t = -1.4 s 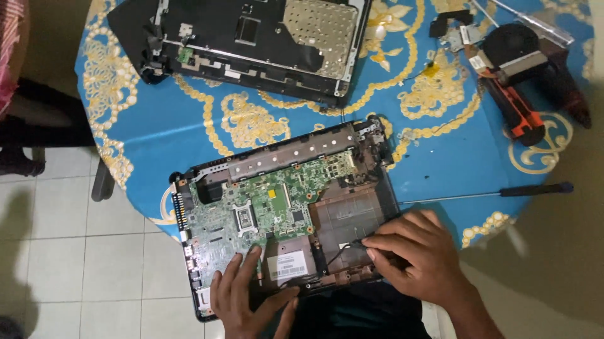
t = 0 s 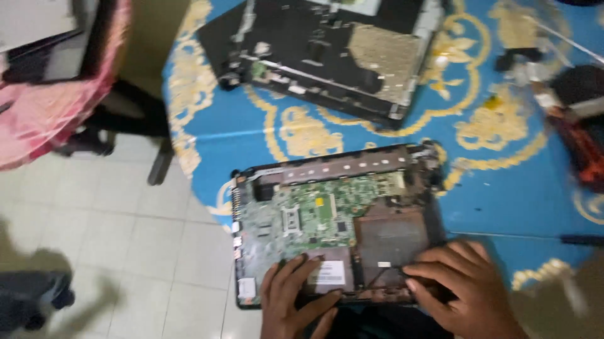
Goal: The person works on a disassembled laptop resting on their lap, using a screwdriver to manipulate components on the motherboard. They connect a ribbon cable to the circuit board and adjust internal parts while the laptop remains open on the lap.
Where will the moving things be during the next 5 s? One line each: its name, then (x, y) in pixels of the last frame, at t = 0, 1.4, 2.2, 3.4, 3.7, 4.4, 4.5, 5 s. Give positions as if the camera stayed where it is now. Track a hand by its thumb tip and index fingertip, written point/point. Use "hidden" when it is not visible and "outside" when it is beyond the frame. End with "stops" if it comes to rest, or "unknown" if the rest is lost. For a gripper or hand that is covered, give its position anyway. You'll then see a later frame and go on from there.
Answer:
left hand: (335, 303)/(345, 290) (335, 307)/(338, 291) (338, 307)/(344, 302) (336, 306)/(338, 299) (334, 306)/(340, 302) (320, 320)/(324, 310) (308, 321)/(313, 310) (291, 307)/(293, 295)

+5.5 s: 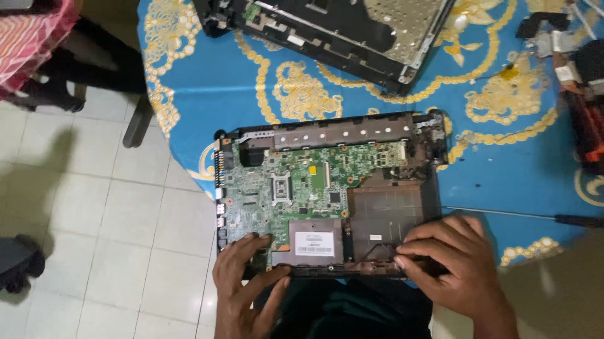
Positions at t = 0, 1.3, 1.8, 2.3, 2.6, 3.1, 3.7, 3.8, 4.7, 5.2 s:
left hand: (285, 279)/(288, 268) (291, 270)/(288, 254) (298, 270)/(295, 256) (297, 278)/(295, 261) (296, 279)/(295, 263) (276, 292)/(271, 274) (237, 268)/(224, 243) (239, 226)/(228, 206) (270, 184)/(263, 172) (272, 183)/(262, 172)

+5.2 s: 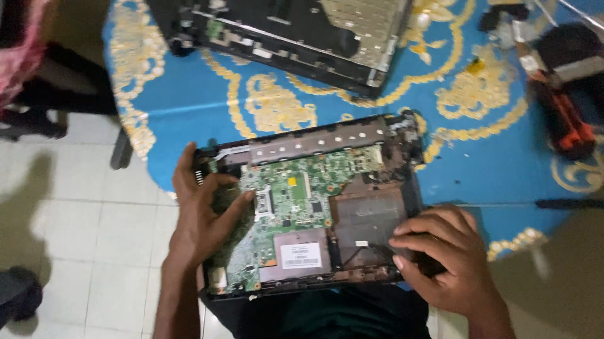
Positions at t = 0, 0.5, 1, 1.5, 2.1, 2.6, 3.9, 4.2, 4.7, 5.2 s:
left hand: (249, 199)/(239, 189) (247, 197)/(238, 184) (237, 198)/(239, 184) (224, 199)/(231, 184) (223, 191)/(234, 183) (229, 184)/(236, 169) (229, 193)/(231, 170) (161, 225)/(155, 205) (137, 210)/(158, 178) (153, 206)/(176, 173)
right hand: (397, 253)/(390, 243) (393, 253)/(387, 247) (390, 252)/(386, 242) (398, 254)/(392, 244) (397, 252)/(390, 243) (394, 252)/(388, 245) (389, 251)/(386, 246) (390, 253)/(386, 243) (401, 149)/(399, 140) (381, 112)/(388, 110)

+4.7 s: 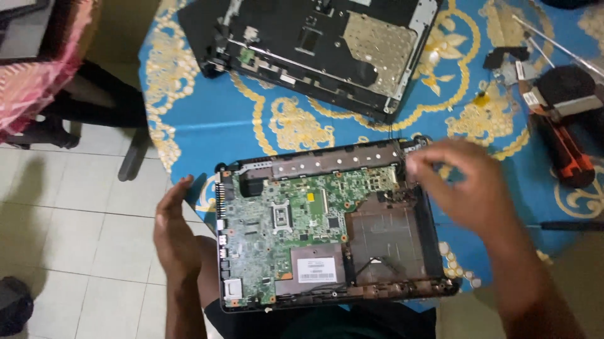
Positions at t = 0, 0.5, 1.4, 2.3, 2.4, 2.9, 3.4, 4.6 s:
black laptop top cover with metal plate: (326, 45) (326, 45) (326, 45) (319, 60) (318, 63) (310, 73) (309, 77) (312, 86)
left hand: (162, 219)/(181, 189) (178, 215)/(198, 185) (189, 214)/(198, 186) (194, 210)/(201, 183) (193, 210)/(200, 183) (194, 209)/(201, 183) (195, 207)/(202, 181) (201, 212)/(207, 184)
right hand: (411, 170)/(409, 162) (391, 136)/(397, 135) (394, 111)/(406, 109) (414, 36)/(420, 15) (413, 38)/(421, 15) (397, 33)/(416, 14) (393, 40)/(414, 21) (414, 182)/(401, 165)

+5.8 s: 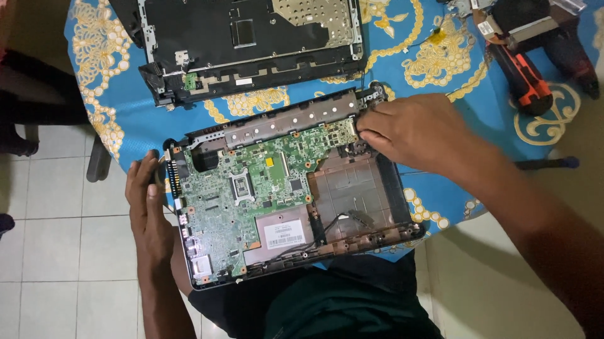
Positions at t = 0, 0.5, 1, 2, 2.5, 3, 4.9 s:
long screwdriver with black and blue handle: (538, 165) (538, 165) (538, 165) (538, 165) (538, 165) (538, 165) (336, 315)
left hand: (152, 189)/(154, 160) (153, 189)/(154, 160) (154, 189)/(155, 159) (151, 186)/(154, 159) (151, 185)/(152, 157) (519, 264)/(516, 241) (314, 315)/(315, 298)
right hand: (367, 131)/(367, 130) (367, 133)/(365, 130) (366, 131)/(365, 133) (451, 97)/(450, 93) (432, 152)/(436, 153) (347, 324)/(340, 312) unknown

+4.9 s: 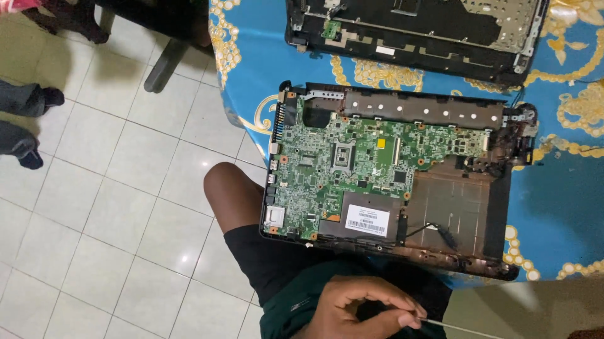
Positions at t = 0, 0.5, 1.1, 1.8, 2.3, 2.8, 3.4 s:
long screwdriver with black and blue handle: (472, 331) (437, 329) (454, 324) (419, 310) (404, 304) (410, 303) (420, 302)
left hand: (406, 314)/(413, 298) (396, 312)/(401, 303) (384, 303)/(388, 294) (383, 294)/(383, 285) (371, 282)/(374, 283) (381, 289)/(385, 285) (383, 292)/(391, 288)

